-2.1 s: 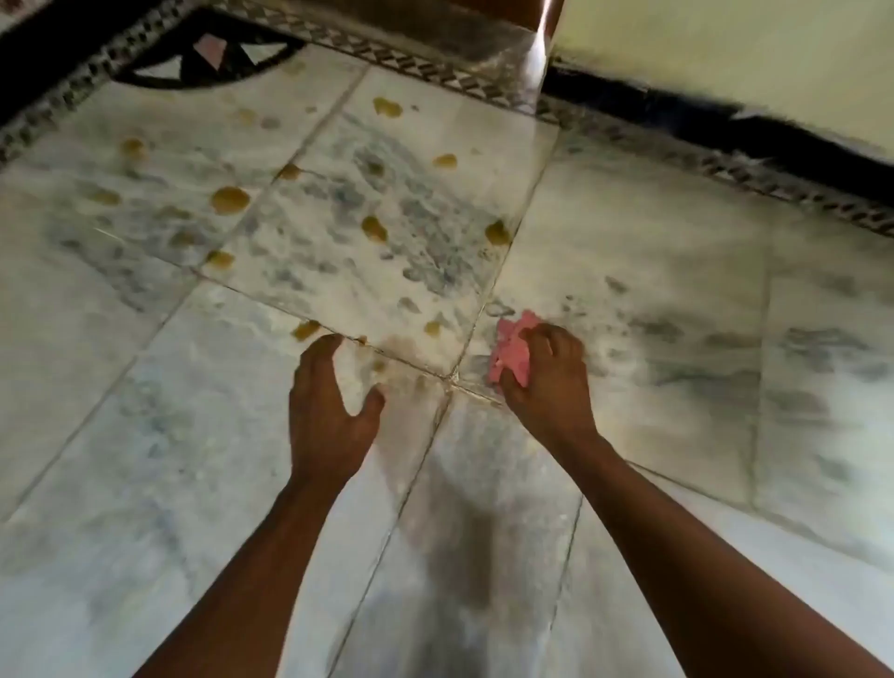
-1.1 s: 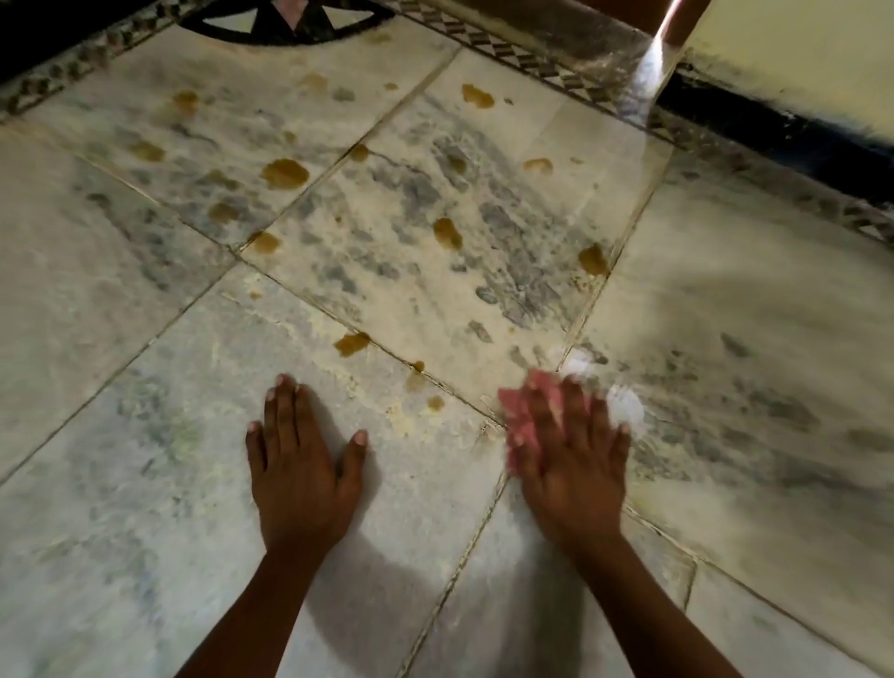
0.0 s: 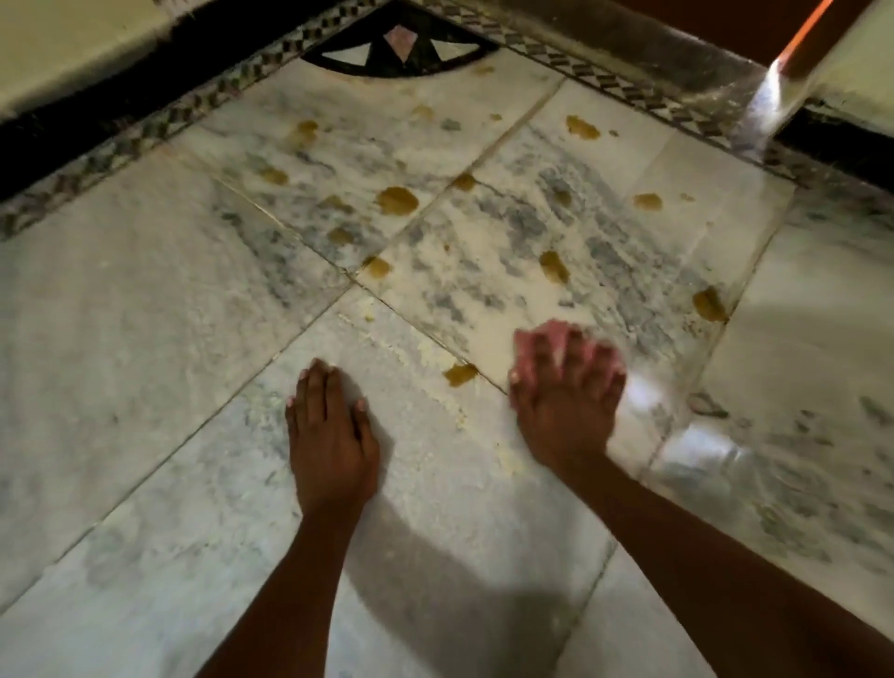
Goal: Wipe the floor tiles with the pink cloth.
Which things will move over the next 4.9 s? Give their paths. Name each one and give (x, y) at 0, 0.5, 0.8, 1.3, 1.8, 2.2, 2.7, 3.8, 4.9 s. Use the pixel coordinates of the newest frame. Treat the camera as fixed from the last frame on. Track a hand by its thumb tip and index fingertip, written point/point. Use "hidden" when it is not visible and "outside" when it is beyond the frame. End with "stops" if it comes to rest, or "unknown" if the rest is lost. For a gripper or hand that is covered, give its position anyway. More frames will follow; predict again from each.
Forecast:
pink cloth: (566, 359) (491, 346) (531, 324) (491, 318) (427, 330) (391, 284) (370, 285) (338, 221) (282, 196)
left hand: (353, 403)/(326, 372) (348, 402)/(323, 371) (350, 399)/(322, 368) (285, 367)/(264, 330) (278, 349)/(251, 323) (257, 302)/(237, 274) (249, 303)/(226, 274) (233, 307)/(212, 276) (157, 214)/(131, 198)
right hand: (524, 376)/(552, 335) (461, 361)/(473, 320) (496, 333)/(514, 307) (453, 323)/(466, 293) (400, 360)/(395, 315) (362, 305)/(359, 270) (348, 314)/(343, 273) (301, 234)/(317, 201) (261, 226)/(252, 192)

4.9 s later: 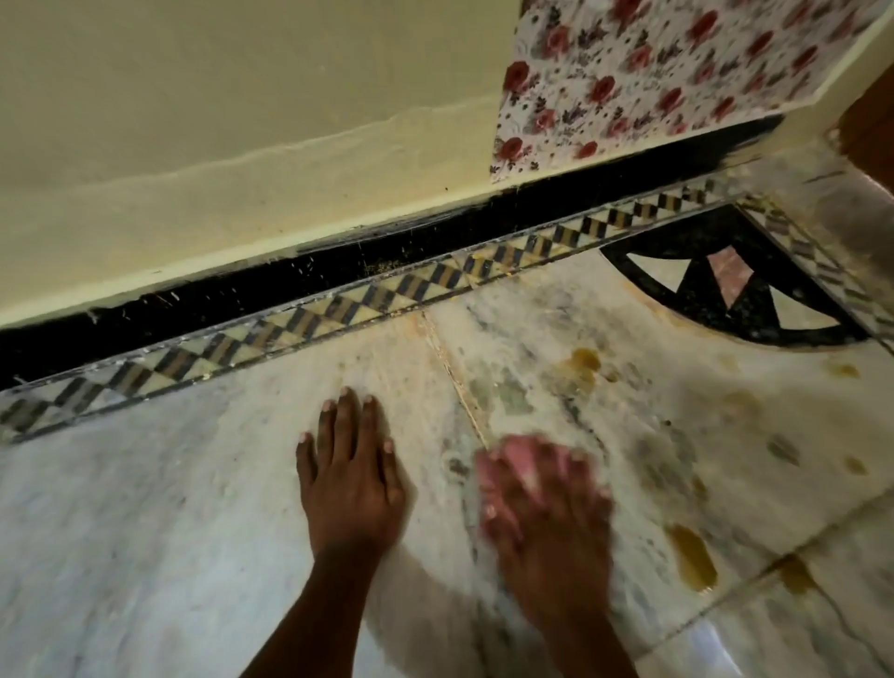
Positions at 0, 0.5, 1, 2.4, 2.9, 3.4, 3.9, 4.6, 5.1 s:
pink cloth: (538, 484) (540, 421) (551, 356) (539, 372) (572, 483) (634, 403) (621, 324) (494, 289) (514, 305)
left hand: (384, 442)/(362, 395) (379, 442)/(356, 397) (380, 442)/(356, 395) (379, 440)/(353, 394) (449, 431)/(429, 371) (489, 384)/(472, 339) (482, 383)/(467, 338) stops
right hand: (493, 510)/(501, 454) (507, 438)/(517, 391) (514, 351)/(536, 319) (494, 384)/(507, 343) (539, 506)/(535, 453) (595, 412)/(601, 370) (584, 322)/(602, 293) (470, 316)/(457, 277) (499, 330)/(484, 299)

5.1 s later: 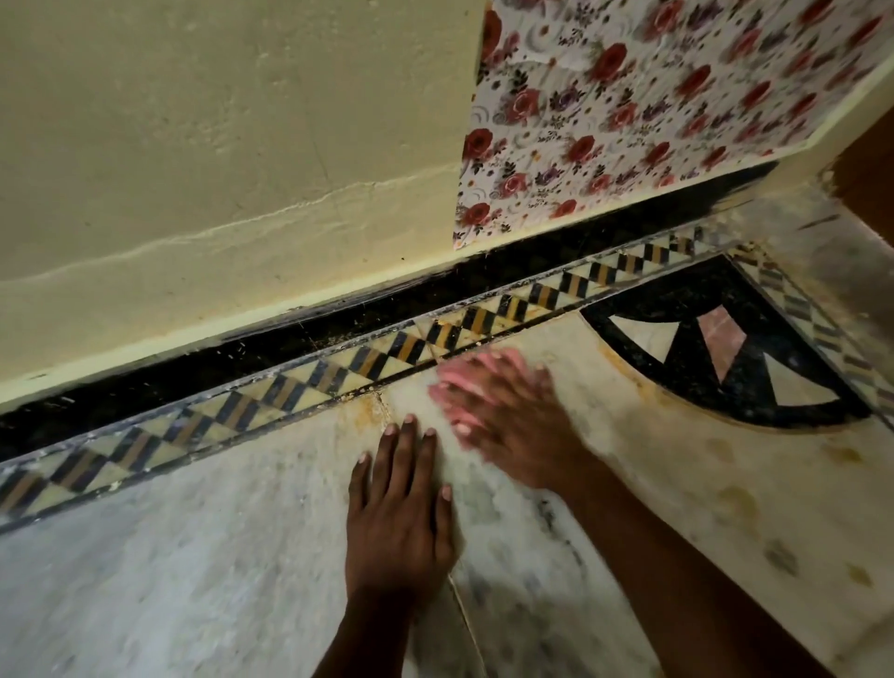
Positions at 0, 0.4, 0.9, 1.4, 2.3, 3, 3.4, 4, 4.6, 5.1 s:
pink cloth: (483, 389) (527, 423) (600, 510) (678, 551) (753, 608) outside outside outside outside outside
left hand: (442, 488)/(426, 433) (443, 487)/(425, 430) (444, 488)/(426, 431) (447, 492)/(427, 432) outside/(522, 630) outside/(525, 632) outside/(525, 632) outside outside outside
right hand: (465, 421)/(449, 378) (499, 450)/(488, 402) (562, 537)/(569, 476) (631, 562)/(647, 507) (696, 597)/(713, 546) outside outside/(699, 675) outside outside outside

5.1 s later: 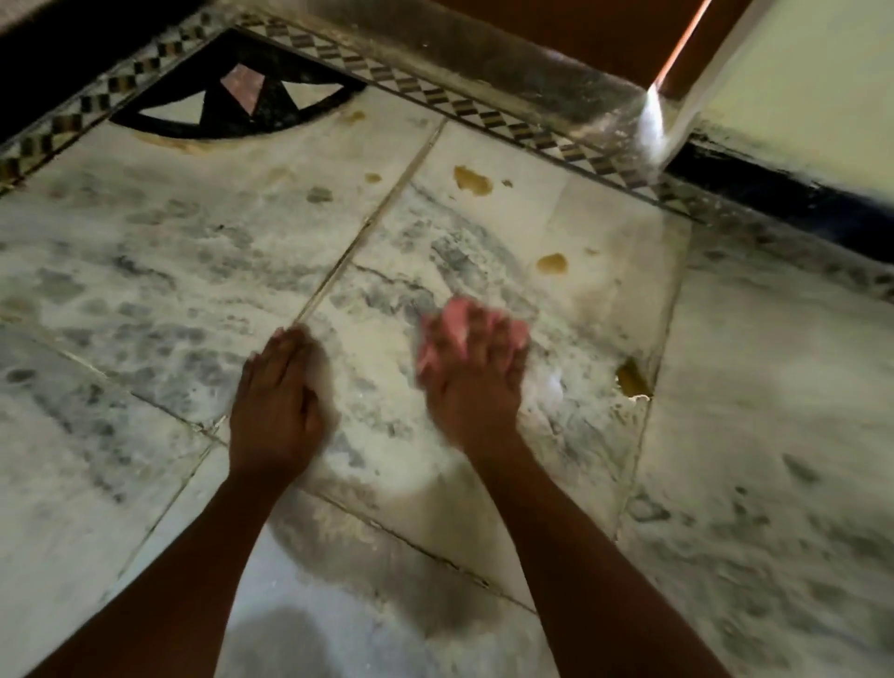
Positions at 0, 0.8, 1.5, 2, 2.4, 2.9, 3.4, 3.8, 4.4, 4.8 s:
pink cloth: (474, 340) (551, 374) (687, 417) (664, 377) (728, 463) (578, 355) (575, 378) (577, 358) (715, 407) (693, 391)
left hand: (304, 389)/(303, 337) (404, 387)/(365, 339) (418, 382)/(387, 334) (418, 383)/(386, 336) (421, 382)/(389, 336) (421, 383)/(387, 337) (420, 384)/(389, 334) (418, 358)/(383, 316) (427, 319)/(399, 284) (491, 321)/(442, 281)
right hand: (431, 358)/(441, 315) (504, 386)/(528, 341) (642, 409)/(687, 379) (610, 358)/(659, 345) (681, 450)/(727, 428) (653, 355)/(634, 346) (516, 386)/(540, 341) (526, 362)/(551, 320) (672, 378)/(704, 353) (637, 389)/(655, 349)

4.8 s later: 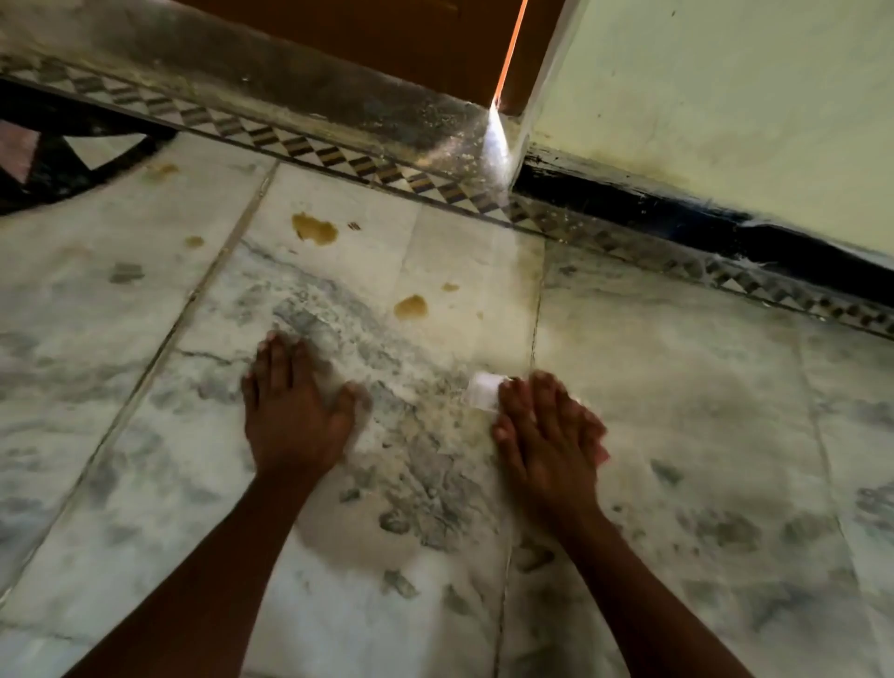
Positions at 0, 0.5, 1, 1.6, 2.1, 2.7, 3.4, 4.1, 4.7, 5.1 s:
pink cloth: (556, 421) (533, 367) (518, 326) (415, 292) (302, 305) (276, 348) (193, 298) (219, 252) (46, 255) outside
left hand: (346, 387)/(289, 349) (350, 378)/(296, 341) (350, 376)/(295, 336) (333, 385)/(301, 343) (148, 368)/(122, 332) (117, 375)/(101, 336) (1, 344)/outside outside outside outside
right hand: (506, 429)/(518, 381) (490, 367)/(504, 330) (485, 306)/(503, 281) (367, 290)/(379, 258) (250, 319)/(253, 276) (227, 374)/(231, 334) (136, 314)/(154, 277) (159, 246)/(189, 214) outside outside

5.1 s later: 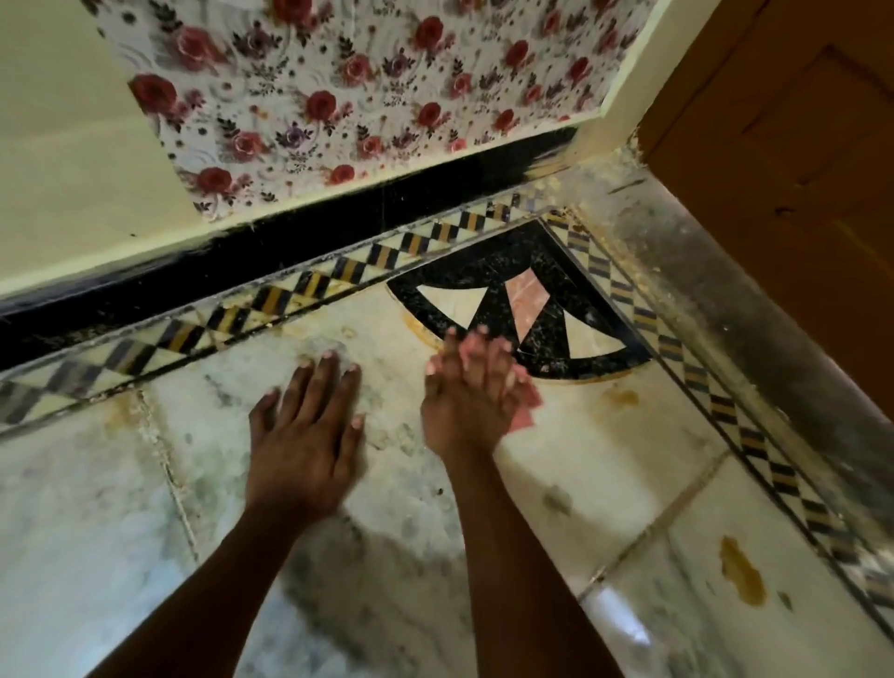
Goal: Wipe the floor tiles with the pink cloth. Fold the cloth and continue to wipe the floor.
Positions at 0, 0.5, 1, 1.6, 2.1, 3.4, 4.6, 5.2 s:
pink cloth: (486, 380) (461, 344) (455, 319) (449, 320) (479, 373) (598, 582) (590, 621) (597, 633)
left hand: (355, 417)/(350, 364) (352, 416)/(347, 363) (353, 415)/(346, 361) (352, 415)/(346, 364) (349, 415)/(349, 365) (528, 607)/(550, 605) (466, 566)/(525, 611) (567, 599)/(533, 563)
right hand: (438, 365)/(463, 326) (411, 345)/(420, 304) (408, 314)/(417, 275) (411, 321)/(410, 293) (519, 322)/(478, 318) (672, 490)/(599, 521) (619, 582)/(607, 561) (644, 601)/(685, 546)

